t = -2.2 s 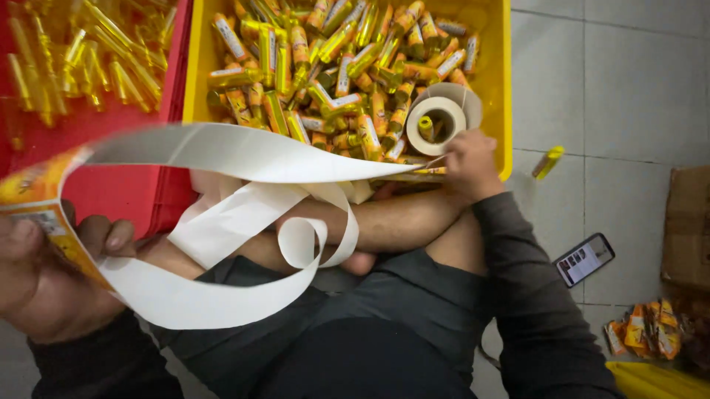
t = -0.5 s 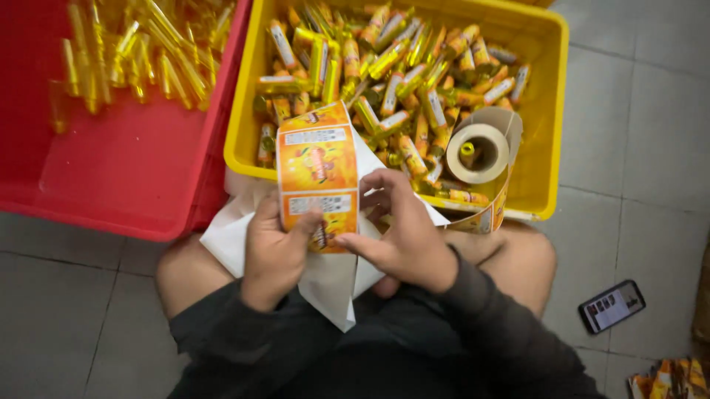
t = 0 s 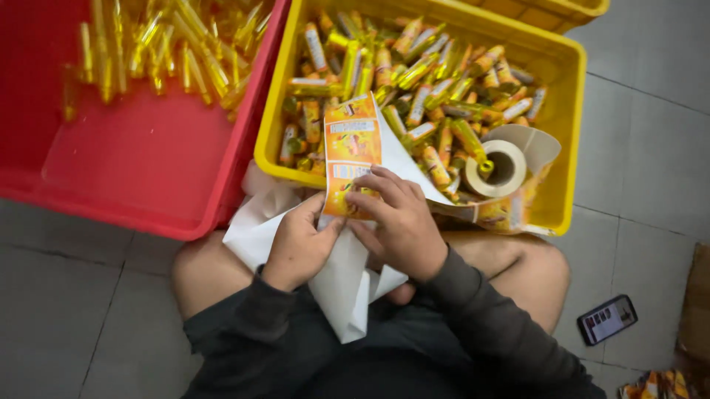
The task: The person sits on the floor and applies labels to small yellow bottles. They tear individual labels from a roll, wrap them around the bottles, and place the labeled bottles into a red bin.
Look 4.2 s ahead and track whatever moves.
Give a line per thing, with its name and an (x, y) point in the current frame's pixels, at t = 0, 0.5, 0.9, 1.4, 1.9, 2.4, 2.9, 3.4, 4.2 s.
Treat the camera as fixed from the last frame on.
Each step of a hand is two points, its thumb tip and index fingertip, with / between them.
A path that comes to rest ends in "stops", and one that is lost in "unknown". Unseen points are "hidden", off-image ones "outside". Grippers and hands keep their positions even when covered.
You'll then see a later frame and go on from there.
roll of orange labels with white backing strip: (353, 150) (326, 151) (345, 135) stops
small yellow bottle: (69, 94) (69, 94) (69, 94) (69, 94) (88, 72) (69, 72) (399, 157) (415, 148) (412, 142)
orange label sticker: (351, 191) (312, 174) (367, 134) (112, 147) (143, 120) (112, 139) (493, 154) (448, 157) (442, 157)
left hand: (345, 224)/(350, 204) (297, 233)/(303, 176) (244, 248)/(216, 194) (105, 163)/(81, 129) (98, 92)/(72, 76) (88, 82)/(86, 79) (400, 179)/(395, 137) (418, 157)/(410, 130) (408, 140)/(411, 121)
right hand: (345, 221)/(343, 195) (324, 212)/(317, 203) (395, 134)/(398, 125) (145, 127)/(138, 119) (161, 111)/(169, 120) (148, 152)/(146, 139) (488, 159)/(513, 162) (452, 160)/(463, 150) (446, 157)/(456, 149)

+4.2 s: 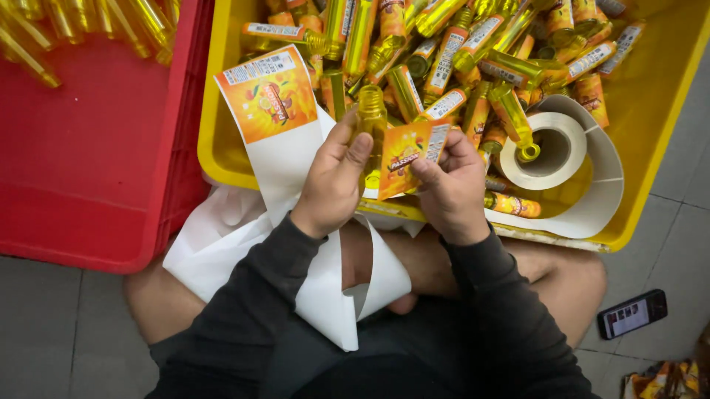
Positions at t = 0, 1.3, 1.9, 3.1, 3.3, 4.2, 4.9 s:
small yellow bottle: (372, 133) (359, 134) (361, 136) (361, 144) (359, 144) (363, 140) (376, 136)
orange label sticker: (413, 157) (397, 158) (396, 157) (395, 156) (393, 155) (385, 153) (393, 145)
left hand: (360, 139)/(369, 103) (348, 138)/(368, 109) (350, 140)/(371, 109) (359, 143)/(375, 125) (353, 139)/(374, 127) (384, 164)/(375, 122) (386, 158)/(387, 124)
right hand: (418, 160)/(435, 145) (400, 163)/(418, 146) (399, 160)/(418, 144) (397, 158)/(414, 128) (396, 159)/(413, 128) (394, 163)/(410, 125) (404, 151)/(422, 123)

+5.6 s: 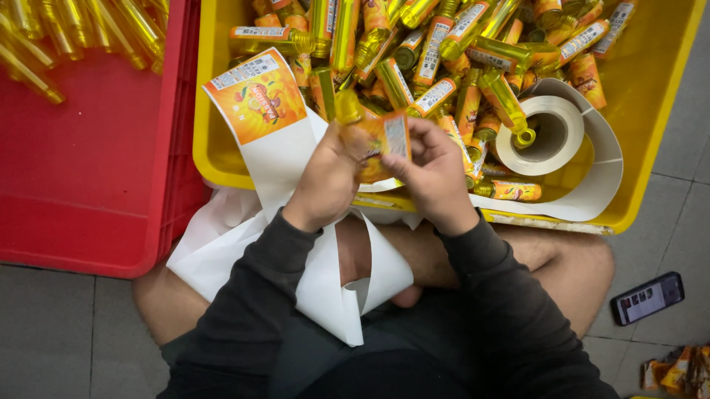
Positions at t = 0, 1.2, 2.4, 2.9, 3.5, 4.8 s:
small yellow bottle: (359, 133) (362, 121) (365, 121) (352, 134) (354, 138) (377, 135)
orange label sticker: (383, 144) (377, 129) (377, 130) (365, 147) (366, 147) (388, 135)
left hand: (357, 134)/(372, 126) (383, 153)/(383, 125) (385, 150)/(379, 113) (330, 122)/(364, 119) (370, 141)/(366, 131) (375, 141)/(367, 116)
right hand: (382, 161)/(395, 124) (396, 145)/(413, 113) (403, 140)/(423, 114) (378, 163)/(399, 126) (384, 159)/(403, 124) (415, 142)/(420, 113)

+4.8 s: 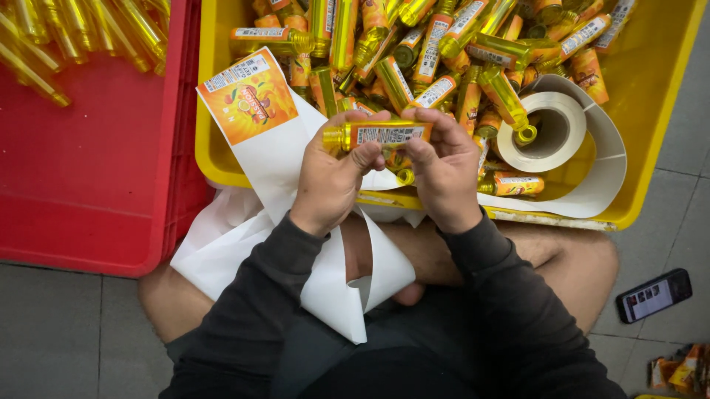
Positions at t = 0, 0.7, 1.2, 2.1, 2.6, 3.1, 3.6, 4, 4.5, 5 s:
roll of orange labels with white backing strip: (263, 131) (263, 131) (263, 131) (263, 131) (267, 150) (415, 281) (523, 392) (386, 237) (380, 202) (377, 216)
small yellow bottle: (377, 136) (377, 136) (374, 131) (381, 114) (440, 79) stops
orange label sticker: (388, 136) (388, 137) (386, 137) (389, 120) (448, 80) stops
orange label sticker: hidden hidden hidden hidden hidden hidden outside (360, 344) (350, 308) (363, 311)
left hand: (375, 142)/(367, 118) (373, 141)/(367, 118) (368, 134)/(352, 111) (352, 151)/(324, 111) (322, 217)/(315, 172) (377, 349)/(399, 357) outside (358, 335)/(373, 299) (356, 300)/(360, 272) (363, 324)/(370, 287)
right hand: (415, 142)/(420, 114) (419, 134)/(408, 99) (412, 138)/(407, 105) (412, 133)/(407, 108) (406, 212)/(404, 187) (537, 289)/(525, 299) outside outside (468, 365)/(462, 352) outside

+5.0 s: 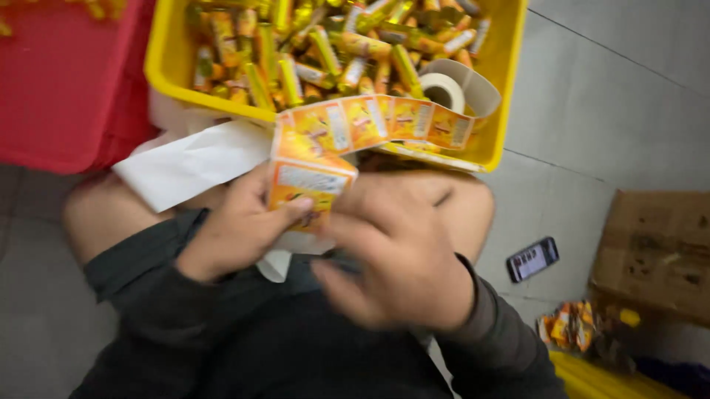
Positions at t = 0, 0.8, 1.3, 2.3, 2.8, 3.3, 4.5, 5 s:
roll of orange labels with white backing strip: (316, 144) (306, 144) (310, 145) (351, 143) stops
small yellow bottle: outside outside outside outside outside outside (327, 71) (336, 76)
orange label sticker: (305, 199) (314, 196) (359, 193) outside outside outside (395, 88) (401, 94)
left hand: (305, 208)/(312, 180) (306, 236)/(309, 183) (257, 245)/(280, 177) outside outside outside (339, 93)/(322, 61) (347, 94)/(327, 64)
right hand: (326, 273)/(322, 251) (317, 216)/(316, 190) (376, 188)/(368, 195) (31, 64)/(29, 61) outside outside (397, 89)/(398, 81) (402, 91)/(400, 87)

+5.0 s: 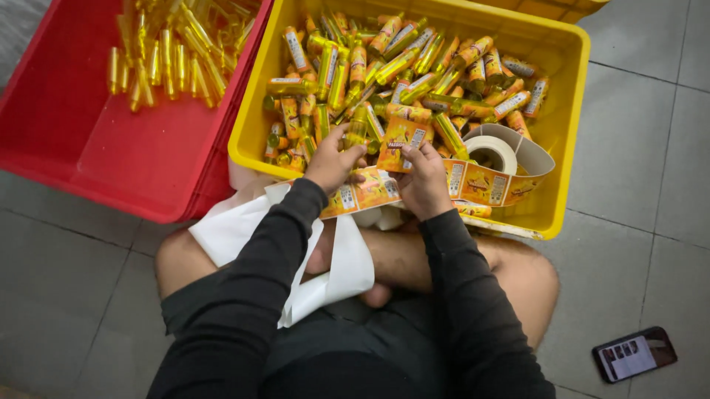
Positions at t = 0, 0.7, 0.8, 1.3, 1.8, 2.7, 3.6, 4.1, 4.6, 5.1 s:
small yellow bottle: (356, 133) (359, 133) (355, 132) (347, 135) (343, 136) (342, 124) (338, 133) (339, 131) stops
orange label sticker: (404, 145) (400, 148) (398, 147) (392, 140) (392, 132) (379, 134) (371, 128) (374, 135) (364, 141) (361, 140)
left hand: (363, 147)/(349, 124) (362, 152)/(354, 127) (360, 150)/(351, 127) (350, 151)/(347, 123) (343, 147)/(344, 122) (335, 128)/(344, 112) (328, 131)/(331, 108) stops
right hand: (403, 143)/(404, 139) (401, 147)/(404, 144) (400, 147)/(403, 144) (395, 140)/(399, 136) (390, 128)/(394, 131) (379, 128)/(385, 129) (366, 122)/(373, 122) (374, 129)/(380, 130) (365, 138)/(373, 136) (362, 138)/(369, 135)

